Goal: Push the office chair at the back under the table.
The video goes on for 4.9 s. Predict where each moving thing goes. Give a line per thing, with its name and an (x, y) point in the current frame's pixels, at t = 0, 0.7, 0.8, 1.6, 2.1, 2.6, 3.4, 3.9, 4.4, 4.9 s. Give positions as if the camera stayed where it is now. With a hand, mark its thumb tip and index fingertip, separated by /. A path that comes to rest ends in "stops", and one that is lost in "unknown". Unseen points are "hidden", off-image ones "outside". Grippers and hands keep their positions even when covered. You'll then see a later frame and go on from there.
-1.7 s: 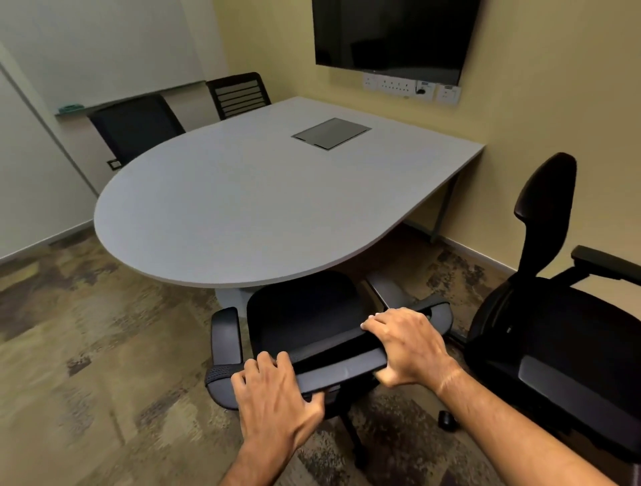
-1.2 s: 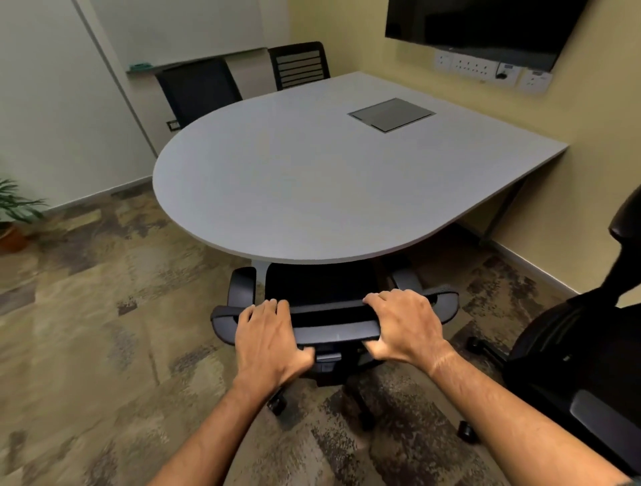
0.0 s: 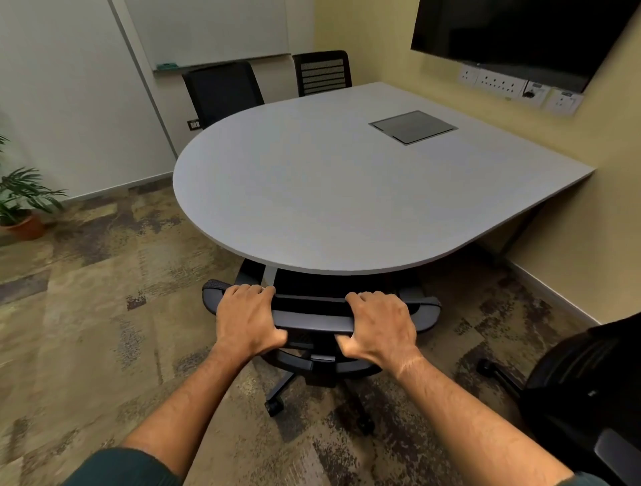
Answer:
black office chair with grey top bar: (319, 331) (338, 361) (342, 367) (335, 411) (315, 411) (308, 412) (318, 400) (346, 387) (414, 367) (453, 344)
left hand: (284, 329)/(269, 310) (305, 373)/(285, 353) (309, 383)/(288, 364) (304, 445)/(278, 416) (282, 440)/(260, 414) (277, 437)/(252, 414) (287, 425)/(265, 398) (319, 417)/(296, 393) (396, 400)/(368, 384) (438, 362)/(409, 351)
right hand: (338, 332)/(356, 315) (364, 378)/(381, 352) (370, 387)/(386, 359) (376, 442)/(388, 408) (353, 440)/(372, 411) (344, 440)/(364, 412) (360, 432)/(377, 409) (396, 422)/(406, 394) (467, 389)/(469, 366) (494, 352)/(492, 330)

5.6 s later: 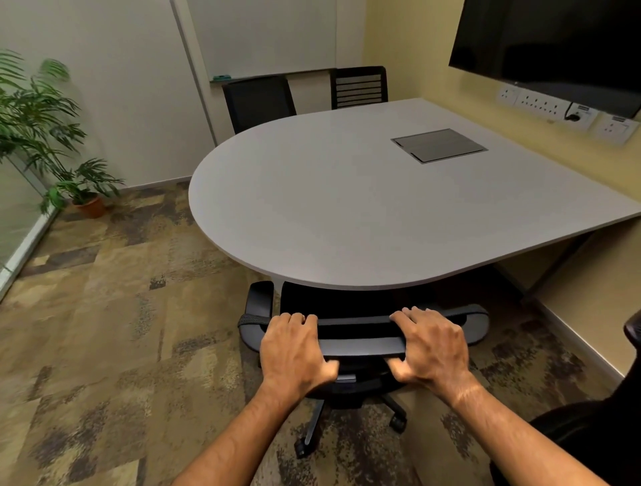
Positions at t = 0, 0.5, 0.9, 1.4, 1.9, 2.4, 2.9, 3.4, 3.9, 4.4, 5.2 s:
black office chair with grey top bar: (353, 349) (342, 351) (334, 352) (337, 351) (326, 354) (321, 373) (322, 408) (291, 448) (272, 450) (265, 443) (252, 421)
left hand: (332, 360)/(311, 337) (315, 358)/(295, 335) (307, 355)/(288, 332) (309, 360)/(289, 343) (298, 363)/(278, 345) (287, 386)/(269, 360) (282, 450)/(263, 409) outside/(234, 452) outside/(221, 451) outside/(212, 455) (207, 462)/(195, 422)
right hand: (393, 363)/(402, 337) (375, 368)/(388, 344) (364, 368)/(379, 345) (372, 367)/(382, 344) (359, 377)/(371, 353) (351, 398)/(362, 360) (359, 454)/(370, 410) outside/(350, 446) outside/(335, 451) outside/(329, 444) (285, 480)/(308, 414)

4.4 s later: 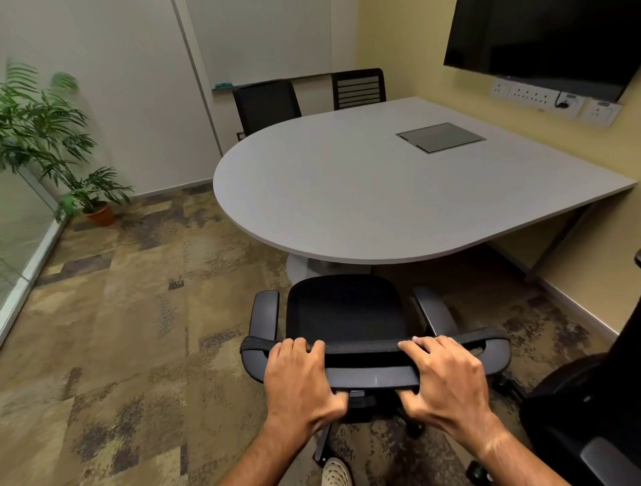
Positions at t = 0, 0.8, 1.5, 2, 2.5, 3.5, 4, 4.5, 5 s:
black office chair with grey top bar: (359, 359) (343, 346) (336, 301) (324, 293) (309, 293) (308, 306) (280, 325) (245, 362) (222, 352)
left hand: (337, 392)/(317, 370) (315, 375)/(295, 350) (309, 317)/(292, 299) (290, 302)/(278, 284) (272, 298)/(262, 280) (280, 311)/(268, 292) (254, 331)/(244, 313) (205, 377)/(195, 351) (183, 359)/(176, 335)
right hand: (403, 397)/(408, 360) (380, 385)/(385, 340) (362, 318)/(371, 300) (340, 308)/(353, 288) (322, 308)/(336, 287) (331, 319)/(345, 299) (308, 346)/(325, 320) (260, 388)/(286, 360) (233, 380)/(261, 356)

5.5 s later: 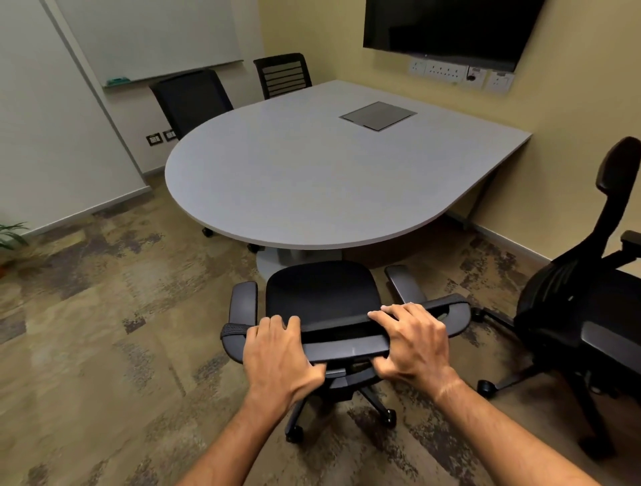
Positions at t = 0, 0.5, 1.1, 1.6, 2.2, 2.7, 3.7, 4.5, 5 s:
black office chair with grey top bar: (334, 339) (304, 314) (288, 298) (294, 297) (298, 308) (315, 322) (424, 351) (406, 364) (401, 361)
left hand: (317, 363)/(293, 343) (271, 330)/(250, 309) (259, 301)/(240, 286) (266, 303)/(247, 289) (271, 313)/(252, 295) (305, 334)/(277, 313) (406, 377)/(373, 356) (395, 379)/(360, 357) (390, 377)/(353, 356)
right hand: (376, 359)/(375, 327) (322, 327)/(332, 311) (306, 307)/(317, 289) (318, 310)/(326, 287) (324, 317)/(333, 298) (357, 329)/(366, 318) (467, 370)/(466, 348) (451, 379)/(456, 351) (448, 383)/(450, 354)

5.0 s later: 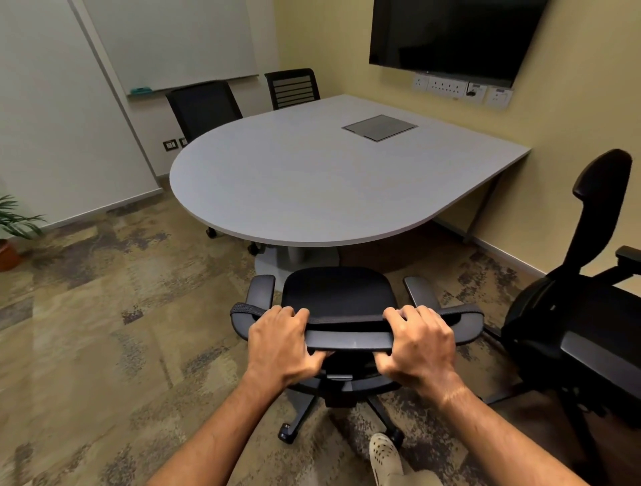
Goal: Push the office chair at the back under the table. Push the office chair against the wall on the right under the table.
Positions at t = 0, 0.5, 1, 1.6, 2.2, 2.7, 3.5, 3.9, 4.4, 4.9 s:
black office chair with grey top bar: (346, 338) (357, 331) (369, 308) (387, 277) (395, 259) (402, 242) (407, 232) (400, 225) (398, 222) (411, 217)
left hand: (330, 350)/(301, 331) (343, 346)/(316, 329) (359, 317)/(332, 299) (380, 281)/(353, 262) (385, 252)/(360, 239) (400, 235)/(374, 225) (401, 222)/(370, 198) (396, 212)/(366, 182) (395, 209)/(364, 180) (429, 198)/(407, 162)
right hand: (388, 361)/(396, 336) (403, 356)/(410, 329) (412, 321)/(415, 300) (426, 278)/(424, 262) (427, 249)/(425, 236) (434, 231)/(431, 218) (429, 216)/(427, 200) (420, 214)/(420, 188) (415, 211)/(416, 180) (444, 188)/(462, 157)

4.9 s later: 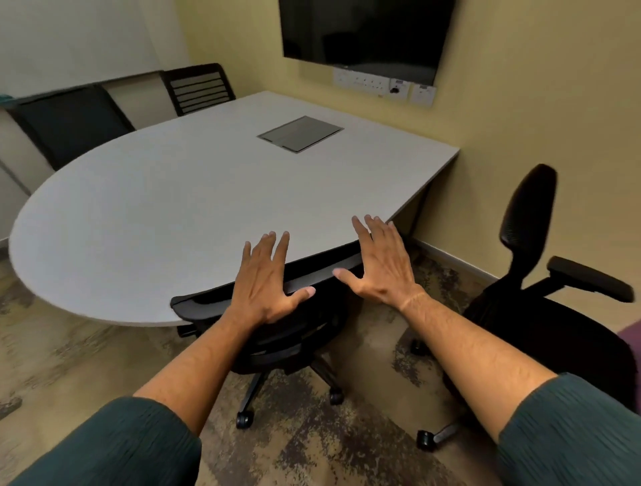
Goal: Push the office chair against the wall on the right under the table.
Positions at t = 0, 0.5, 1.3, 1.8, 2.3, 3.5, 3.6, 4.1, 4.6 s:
black office chair with grey top bar: (290, 321) (318, 317) (318, 317) hidden hidden hidden hidden hidden hidden
black office chair with mesh slatted back: (546, 326) (546, 326) (546, 326) (546, 326) (544, 326) (527, 322) (528, 320) (528, 315) (523, 308)
left hand: (315, 287)/(285, 230) (411, 257)/(402, 198) (468, 218)/(489, 172) (496, 200)/(539, 171) (512, 192)/(556, 177) (495, 199)/(512, 192) (488, 198)/(507, 192) (477, 214)/(490, 203) (475, 241)/(485, 223)
right hand: (335, 268)/(358, 216) (423, 243)/(470, 199) (478, 227)/(524, 194) (475, 235)/(523, 203) (488, 230)/(532, 204) (503, 233)/(529, 212) (502, 236)/(526, 213) (537, 265)/(550, 232) (608, 289)/(600, 263)

